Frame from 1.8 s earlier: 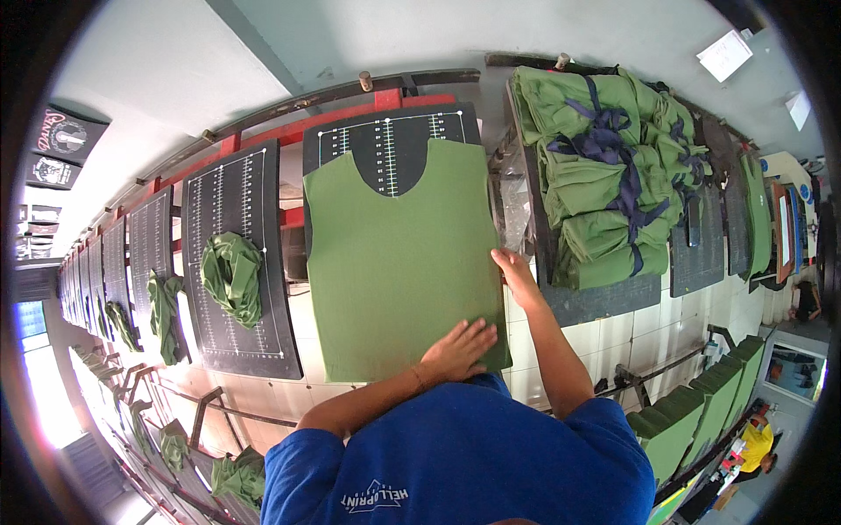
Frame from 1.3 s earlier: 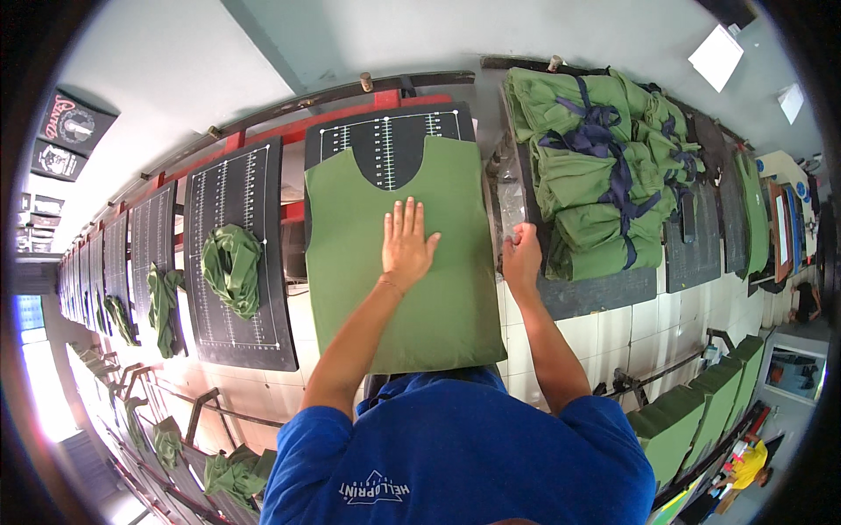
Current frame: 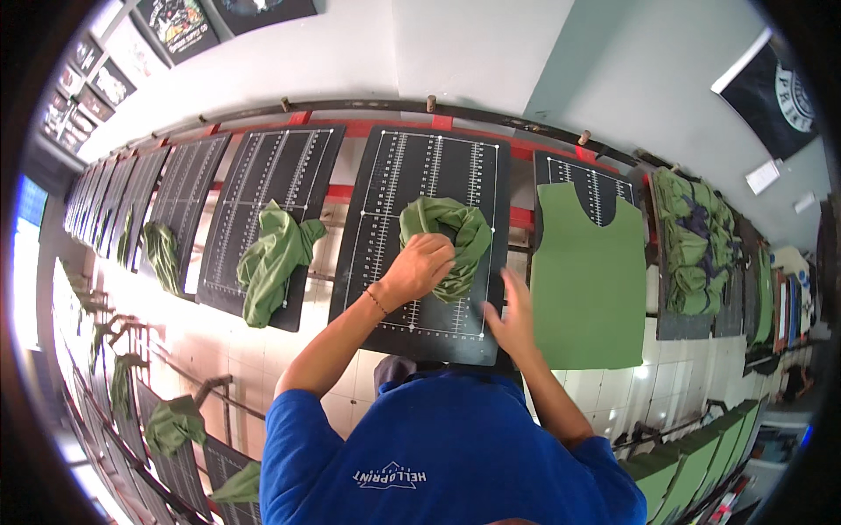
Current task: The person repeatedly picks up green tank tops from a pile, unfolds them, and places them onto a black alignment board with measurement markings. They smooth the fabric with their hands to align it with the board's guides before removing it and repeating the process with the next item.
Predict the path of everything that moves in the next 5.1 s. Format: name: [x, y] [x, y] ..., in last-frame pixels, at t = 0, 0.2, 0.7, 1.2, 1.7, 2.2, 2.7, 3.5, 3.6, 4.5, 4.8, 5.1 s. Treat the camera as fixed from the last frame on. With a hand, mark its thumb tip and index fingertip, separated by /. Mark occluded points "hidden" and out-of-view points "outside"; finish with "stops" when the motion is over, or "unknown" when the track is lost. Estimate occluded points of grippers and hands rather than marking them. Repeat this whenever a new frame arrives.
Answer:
green tank top: [451, 243] [446, 265] [398, 192] [450, 182] [492, 177] [485, 181] [413, 150] [423, 240] [423, 256] [423, 295] [415, 275] [415, 275]
left hand: [449, 265]/[451, 257] [450, 234]/[450, 223] [234, 82]/[232, 85] [349, 126]/[332, 120] [324, 46]/[330, 36] [482, 106]/[482, 83] [302, 55]/[306, 53] [311, 328]/[309, 322] [319, 347]/[315, 334] [330, 387]/[326, 388] [367, 243]/[369, 232] [396, 184]/[399, 174]
right hand: [492, 305]/[512, 272] [465, 244]/[464, 218] [526, 153]/[523, 142] [529, 96]/[527, 74] [625, 72]/[614, 55] [544, 26]/[546, 7] [619, 65]/[626, 60] [513, 355]/[510, 338] [498, 374]/[502, 352] [490, 401]/[495, 404] [487, 251]/[495, 237] [479, 200]/[484, 186]

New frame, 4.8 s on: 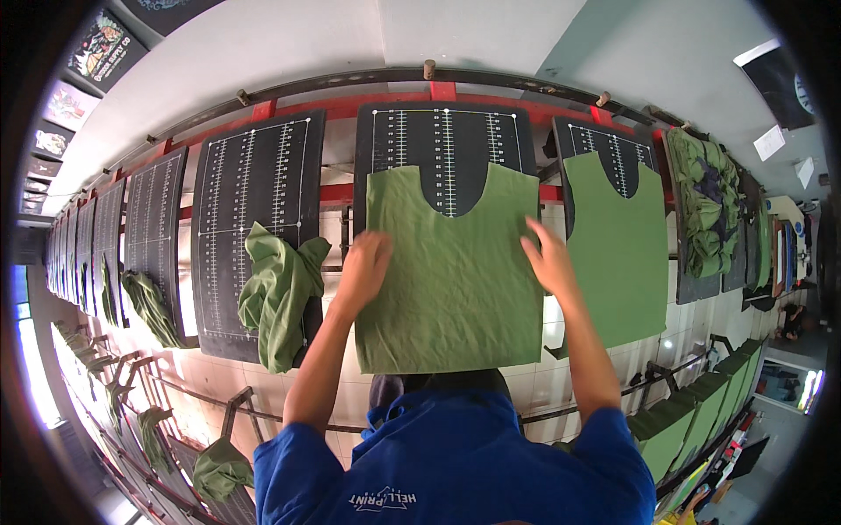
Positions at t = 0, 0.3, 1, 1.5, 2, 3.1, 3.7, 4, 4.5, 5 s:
green tank top: [449, 282] [448, 280] [452, 255] [451, 253] [452, 261] [448, 265] [448, 268] [448, 265] [448, 259] [449, 256]
left hand: [387, 254]/[387, 241] [406, 174]/[407, 162] [403, 146]/[391, 144] [404, 144]/[392, 142] [365, 228]/[351, 226] [362, 377]/[356, 377] [350, 376]/[346, 380] [356, 371]/[351, 372] [361, 180]/[353, 172] [374, 166]/[366, 159]
right hand: [524, 245]/[530, 226] [504, 182]/[508, 165] [509, 145]/[513, 144] [505, 141]/[509, 141] [546, 220]/[552, 213] [541, 355]/[543, 362] [542, 361]/[547, 367] [549, 348]/[554, 349] [462, 233]/[470, 198] [398, 235]/[383, 198]

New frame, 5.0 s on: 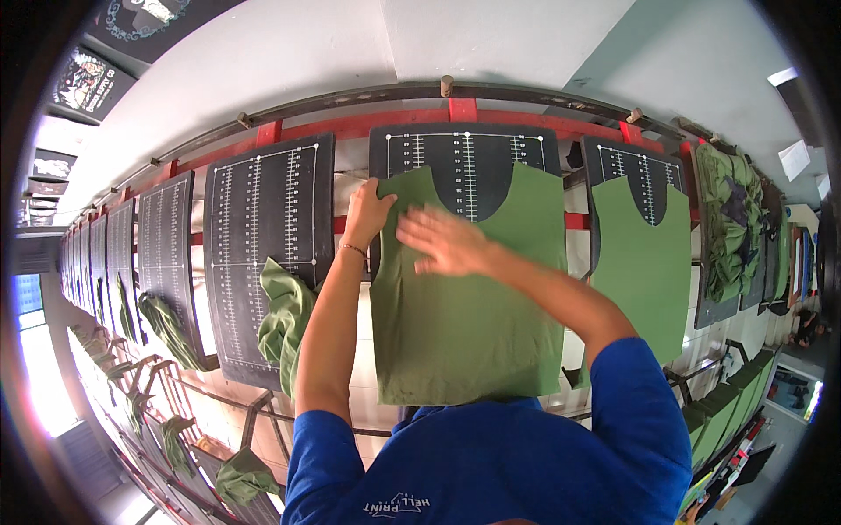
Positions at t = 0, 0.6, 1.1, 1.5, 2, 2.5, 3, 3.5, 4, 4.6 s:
green tank top: [282, 322] [282, 322] [282, 322] [282, 322] [282, 322] [295, 335] [163, 397] [134, 412] [134, 423] [186, 297]
left hand: [389, 194]/[380, 186] [420, 273]/[406, 251] [443, 223]/[420, 194] [483, 235]/[466, 206] [319, 365]/[290, 356] [249, 336]/[245, 333] [120, 364]/[121, 363] [106, 408]/[83, 388] [96, 398]/[80, 385] [101, 243]/[99, 232]
right hand: [416, 270]/[400, 230] [459, 342]/[443, 302] [507, 369]/[500, 331] [494, 397]/[489, 363] [415, 299]/[417, 275] [330, 330]/[331, 330] [211, 427]/[223, 413] [111, 397]/[107, 380] [97, 410]/[92, 401] [256, 228]/[268, 215]

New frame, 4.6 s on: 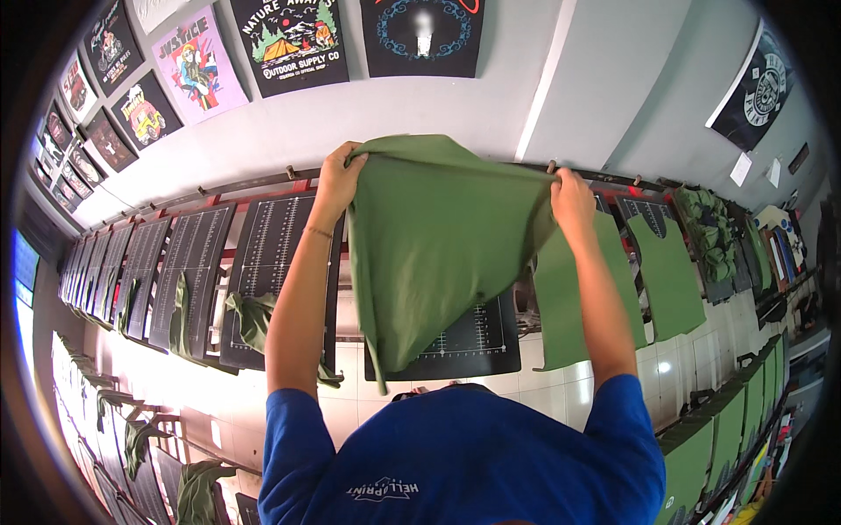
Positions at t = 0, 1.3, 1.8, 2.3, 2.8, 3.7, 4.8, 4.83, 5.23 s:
green tank top: [440, 236] [434, 303] [439, 342] [441, 312] [438, 312] [437, 288] [436, 288] [436, 288] [438, 308]
left hand: [363, 158]/[363, 150] [364, 376]/[360, 364] [367, 423]/[366, 418] [406, 247]/[406, 235] [405, 242]/[403, 238] [399, 217]/[392, 215] [392, 223]/[386, 212] [390, 226]/[383, 213] [368, 377]/[361, 377]
right hand: [559, 178]/[564, 175] [515, 380]/[520, 383] [522, 419]/[525, 418] [481, 252]/[483, 232] [479, 242]/[481, 239] [474, 210]/[477, 210] [484, 210]/[490, 203] [488, 209]/[495, 202] [513, 360]/[512, 368]

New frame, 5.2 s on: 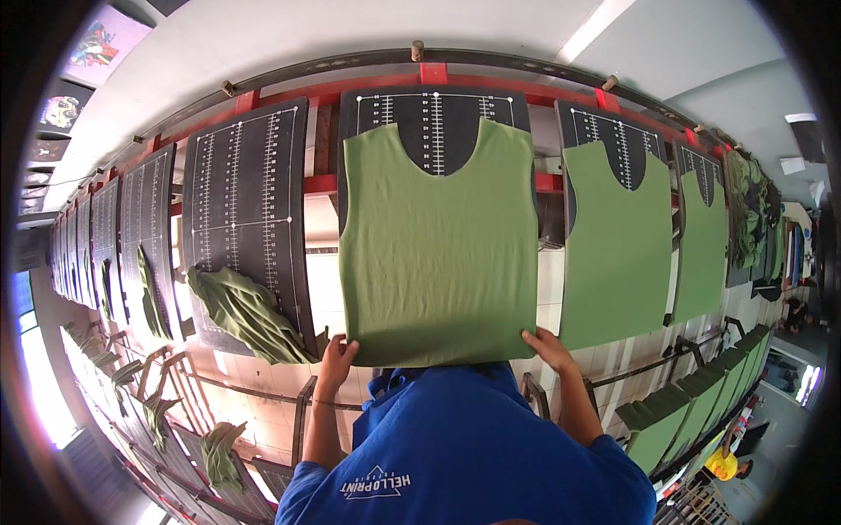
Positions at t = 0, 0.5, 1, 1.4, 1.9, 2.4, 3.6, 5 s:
left hand: [356, 343]/[349, 338] [346, 365]/[342, 360] [337, 262]/[328, 254] [341, 247]/[328, 247] [341, 267]/[331, 267] [345, 345]/[340, 349] [353, 248]/[343, 239] [352, 382]/[350, 382]
right hand: [524, 331]/[520, 332] [532, 360]/[536, 362] [532, 250]/[535, 251] [538, 246]/[543, 247] [538, 275]/[542, 268] [533, 352]/[537, 358] [377, 236]/[366, 196] [441, 368]/[435, 330]

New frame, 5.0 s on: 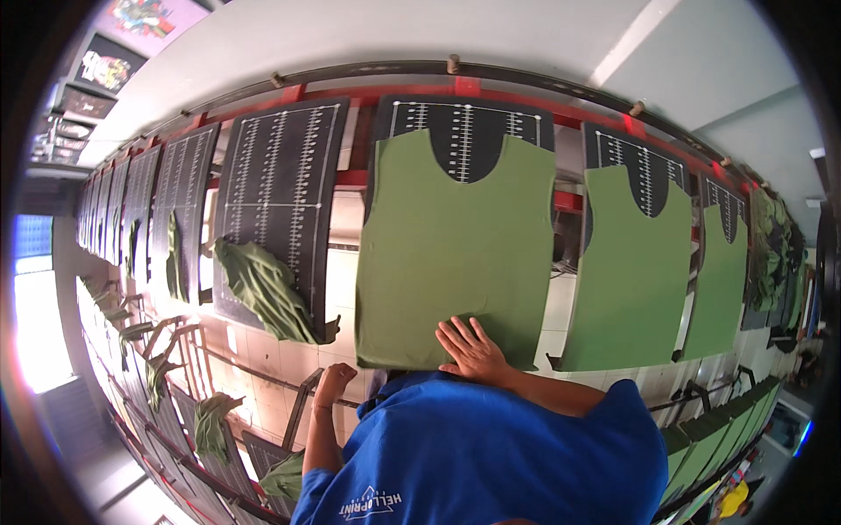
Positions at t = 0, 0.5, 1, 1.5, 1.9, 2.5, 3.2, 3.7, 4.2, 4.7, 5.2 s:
green tank top: [267, 289] [267, 289] [264, 283] [244, 296] [227, 316] [207, 269] [248, 229] [294, 263] [259, 246] [263, 246] [262, 230]
left hand: [355, 372]/[352, 372] [297, 352]/[300, 348] [244, 278]/[237, 278] [197, 269]/[214, 259] [193, 334]/[203, 309] [136, 202]/[138, 202] [203, 252]/[204, 245] [226, 320]/[228, 325] [237, 192]/[237, 177] [252, 165]/[252, 161] [250, 146]/[248, 144]
right hand: [441, 368]/[442, 330] [395, 307]/[408, 273] [302, 320]/[310, 303] [283, 299]/[295, 290] [299, 326]/[303, 317] [259, 166]/[262, 165] [331, 267]/[338, 261] [365, 379]/[369, 380] [309, 180]/[313, 157] [316, 156]/[319, 153] [321, 132]/[328, 129]

